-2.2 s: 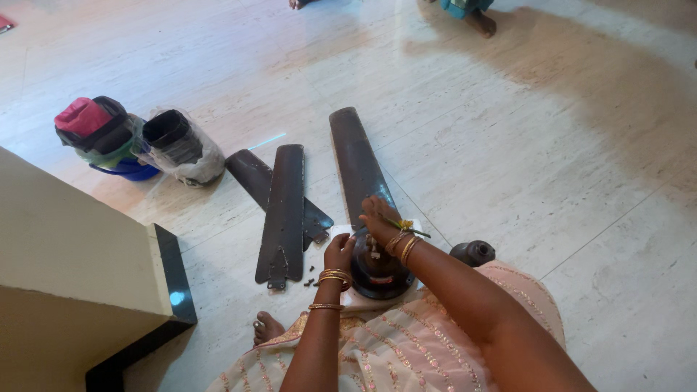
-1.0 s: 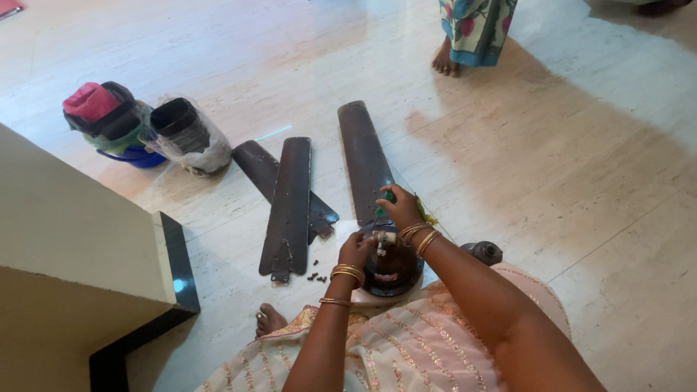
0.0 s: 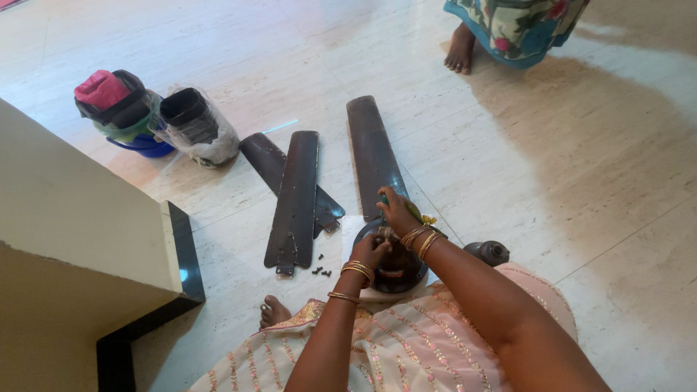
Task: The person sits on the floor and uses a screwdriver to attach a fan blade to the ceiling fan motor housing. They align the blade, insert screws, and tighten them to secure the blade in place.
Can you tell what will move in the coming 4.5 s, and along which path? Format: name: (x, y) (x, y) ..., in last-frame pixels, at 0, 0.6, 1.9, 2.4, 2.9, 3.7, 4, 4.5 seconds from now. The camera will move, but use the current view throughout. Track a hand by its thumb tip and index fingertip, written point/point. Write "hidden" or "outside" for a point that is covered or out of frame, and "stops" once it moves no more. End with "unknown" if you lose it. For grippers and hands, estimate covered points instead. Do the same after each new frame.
green-handled screwdriver: (383, 205) (388, 197) (392, 195) (392, 193) (389, 194) (387, 195) (380, 202) hidden
left hand: (387, 244)/(380, 237) (398, 275)/(377, 232) stops
right hand: (378, 203)/(381, 192) (383, 196)/(388, 184) (383, 192)/(394, 182) (383, 191)/(392, 181) (381, 194)/(391, 183) (382, 197)/(389, 187) (377, 204)/(378, 197) (370, 203)/(373, 193)

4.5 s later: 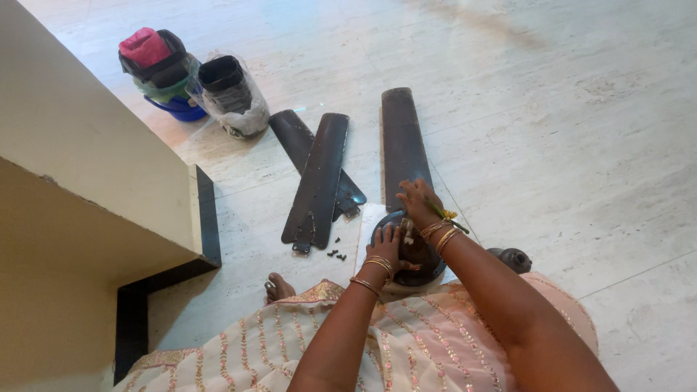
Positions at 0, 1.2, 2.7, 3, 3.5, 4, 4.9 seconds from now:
left hand: (414, 270)/(398, 226) (417, 275)/(399, 229) (416, 271)/(399, 225) (415, 270)/(398, 225) (415, 271)/(399, 225) (418, 207)/(410, 184) (501, 267)/(496, 212)
right hand: (398, 194)/(402, 186) (408, 193)/(417, 194) (414, 184)/(417, 197) (408, 193)/(413, 194) (407, 187)/(412, 194) (400, 205)/(402, 202) (401, 213)/(409, 220)

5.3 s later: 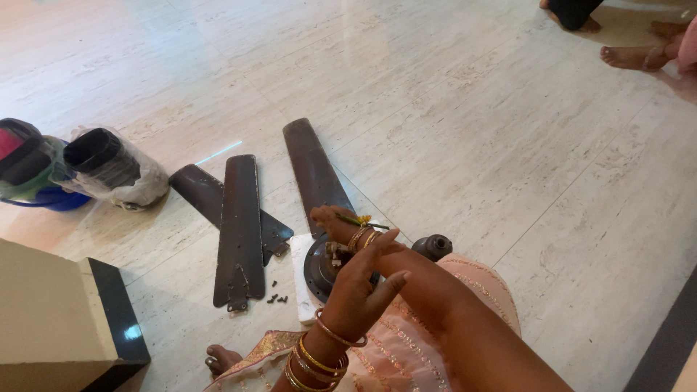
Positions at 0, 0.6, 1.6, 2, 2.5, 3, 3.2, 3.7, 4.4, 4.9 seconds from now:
round dark fan motor housing: (332, 269) (332, 269) (332, 269) (332, 269) (332, 269) (332, 269) (332, 269) (321, 296) (319, 287) (319, 289)
left hand: (407, 277)/(394, 230) (406, 275)/(392, 229) (386, 259)/(376, 227) (331, 234)/(320, 222) (329, 248)/(311, 226) (332, 250)/(312, 228) (335, 251)/(311, 227) (334, 257)/(320, 233) (346, 275)/(323, 242) (342, 270)/(332, 248)
right hand: (319, 237)/(333, 243) (318, 229)/(334, 241) (313, 223)/(313, 221) (320, 230)/(324, 218) (319, 231)/(319, 226) (315, 233)/(320, 225) (313, 234)/(322, 226) (314, 225)/(317, 223) (311, 222)/(314, 217) (315, 231)/(305, 221)

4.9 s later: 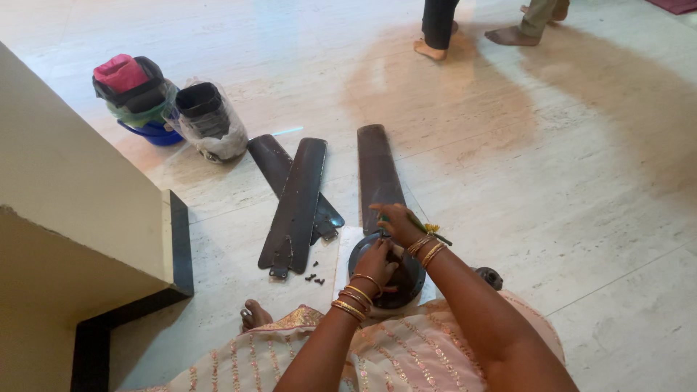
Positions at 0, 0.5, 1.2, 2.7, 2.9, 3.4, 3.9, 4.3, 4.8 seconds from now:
left hand: (395, 267)/(391, 244) (396, 255)/(401, 255) (393, 255)/(400, 252) (396, 258)/(400, 255) (394, 259)/(398, 255) (394, 258)/(398, 256) (395, 257)/(398, 255) (382, 246)/(377, 237) (387, 260)/(384, 251)
right hand: (380, 222)/(374, 210) (385, 212)/(390, 205) (385, 218)/(381, 216) (389, 214)/(380, 201) (384, 213)/(384, 201) (387, 211)/(386, 204) (390, 212)/(385, 204) (388, 213)/(390, 206) (386, 212)/(391, 209)

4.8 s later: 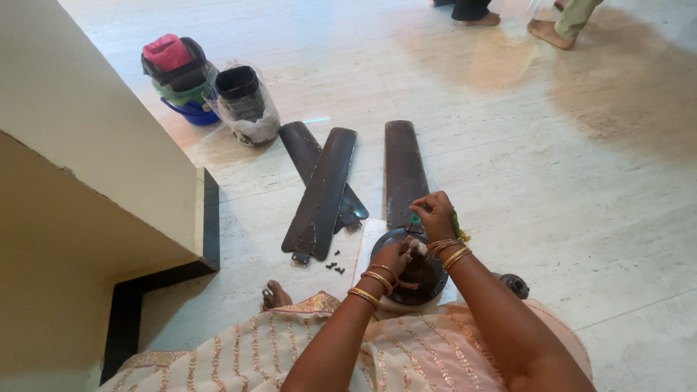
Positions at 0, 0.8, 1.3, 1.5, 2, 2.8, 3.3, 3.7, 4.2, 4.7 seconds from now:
green-handled screwdriver: (416, 219) (416, 209) (416, 212) (417, 210) (419, 206) (423, 209) (423, 208) (422, 209) (420, 210) (423, 205)
right hand: (411, 208)/(417, 206) (417, 199)/(421, 191) (416, 201)/(421, 197) (421, 199)/(420, 192) (420, 200)/(422, 191) (420, 201)/(424, 192) (426, 201)/(426, 191) (420, 203)/(424, 195) (414, 204)/(418, 196) (421, 202)/(421, 191)

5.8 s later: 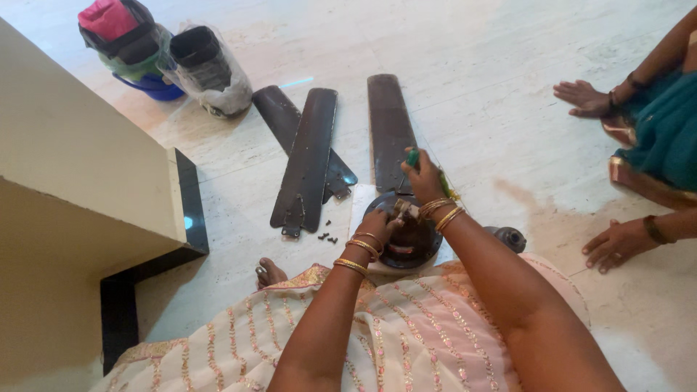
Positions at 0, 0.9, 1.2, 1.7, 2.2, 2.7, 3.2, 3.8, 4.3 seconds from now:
green-handled screwdriver: (413, 160) (399, 183) (396, 186) (397, 187) (396, 186) (399, 184) (400, 184) (399, 179) (370, 195)
left hand: (401, 221)/(390, 219) (403, 223)/(389, 220) (403, 224)/(390, 222) (402, 224)/(390, 222) (403, 225)/(389, 223) (402, 226)/(389, 223) (403, 226)/(390, 223) (401, 227)/(388, 222) (365, 205)/(369, 199)
right hand: (404, 164)/(409, 152) (397, 193)/(402, 185) (399, 194)/(398, 185) (395, 196)/(401, 186) (400, 194)/(396, 187) (398, 194)/(399, 190) (399, 194)/(400, 191) (396, 188)/(398, 184) (368, 202)/(368, 196)

